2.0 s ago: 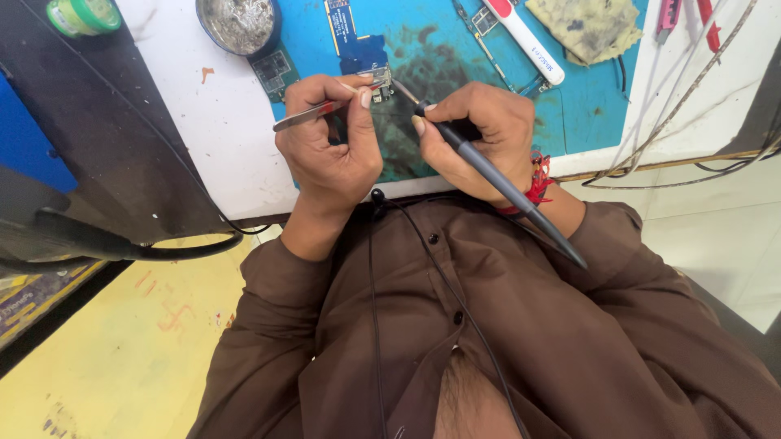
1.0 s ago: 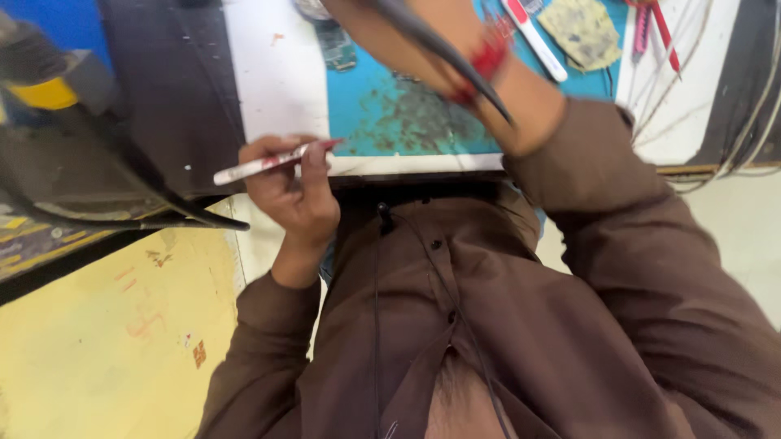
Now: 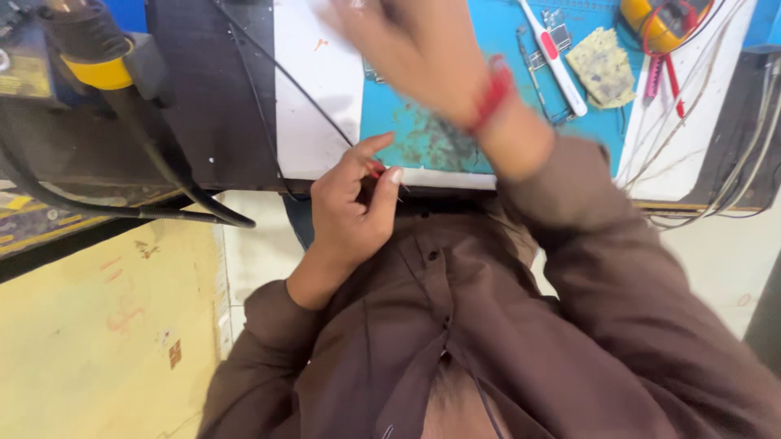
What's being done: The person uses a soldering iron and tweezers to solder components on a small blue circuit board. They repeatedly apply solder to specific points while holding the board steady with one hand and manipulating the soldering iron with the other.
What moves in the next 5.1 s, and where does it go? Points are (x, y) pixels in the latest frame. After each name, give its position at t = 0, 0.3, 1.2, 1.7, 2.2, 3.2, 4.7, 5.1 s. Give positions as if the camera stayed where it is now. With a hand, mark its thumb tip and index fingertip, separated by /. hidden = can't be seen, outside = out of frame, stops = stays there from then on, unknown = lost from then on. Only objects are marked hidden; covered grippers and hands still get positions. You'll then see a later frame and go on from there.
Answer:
red and silver tweezers: (376, 172) (488, 153) (498, 126) (499, 133) (497, 132) (498, 127) (513, 132) (505, 142)
round metal solder tin: (359, 14) (359, 14) (359, 14) (359, 14) (359, 14) (359, 14) (439, 99) (442, 100)
left hand: (399, 171)/(389, 154) (470, 175)/(460, 153) (437, 128)/(436, 103) (435, 132)/(435, 109) (435, 133)/(436, 108) (437, 126)/(437, 104) (448, 132)/(418, 70) (449, 133)/(423, 75)
right hand: (360, 58)/(379, 53) (492, 133)/(490, 136) (474, 113)/(477, 100) (475, 118)/(478, 108) (474, 118)/(478, 108) (475, 114)/(479, 104) (493, 128)/(499, 111) (477, 130)/(485, 123)

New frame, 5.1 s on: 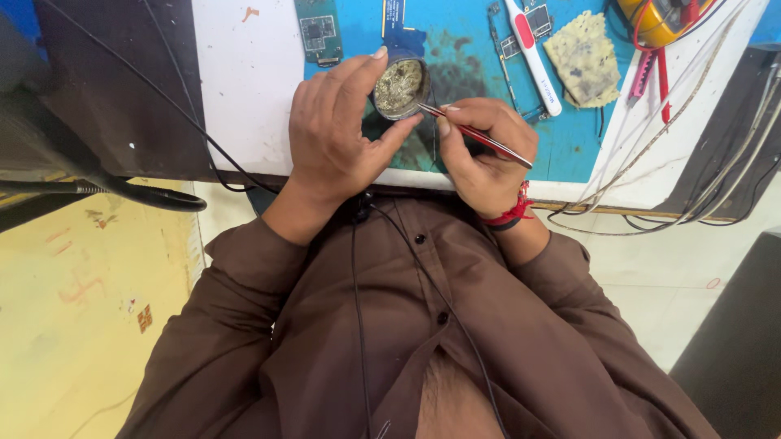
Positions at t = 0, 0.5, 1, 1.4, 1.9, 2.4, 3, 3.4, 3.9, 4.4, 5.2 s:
red and silver tweezers: (476, 135) (469, 138) (464, 136) (460, 138) (459, 137) (475, 133) (492, 107) (439, 141) (203, 203) (157, 236) (373, 44)
round metal solder tin: (400, 88) (405, 91) (406, 94) (407, 93) (408, 94) (401, 84) outside stops
left hand: (416, 120)/(381, 54) (410, 123)/(388, 57) (414, 125)/(388, 58) (416, 125)/(390, 59) (417, 125)/(390, 61) (416, 117)/(381, 43) (387, 49)/outside (396, 116)/(416, 87) (252, 172)/(224, 166) (180, 229)/(135, 221) (405, 60)/(399, 45)
right hand: (446, 119)/(454, 112) (439, 120)/(447, 115) (436, 123)/(442, 112) (433, 124)/(439, 113) (431, 124)/(437, 112) (450, 123)/(464, 109) (463, 97)/(483, 89) (407, 124)/(427, 108) outside unknown

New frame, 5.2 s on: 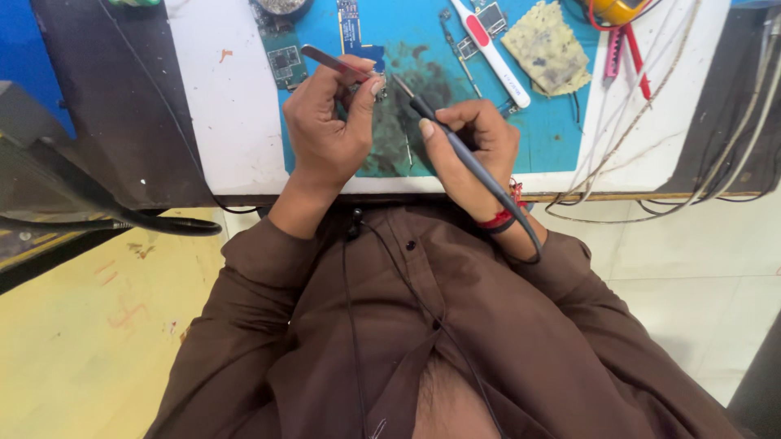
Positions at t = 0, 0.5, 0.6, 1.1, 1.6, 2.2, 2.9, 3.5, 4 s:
red and silver tweezers: (344, 67) (362, 76) (362, 75) (360, 74) (335, 63) (344, 68) stops

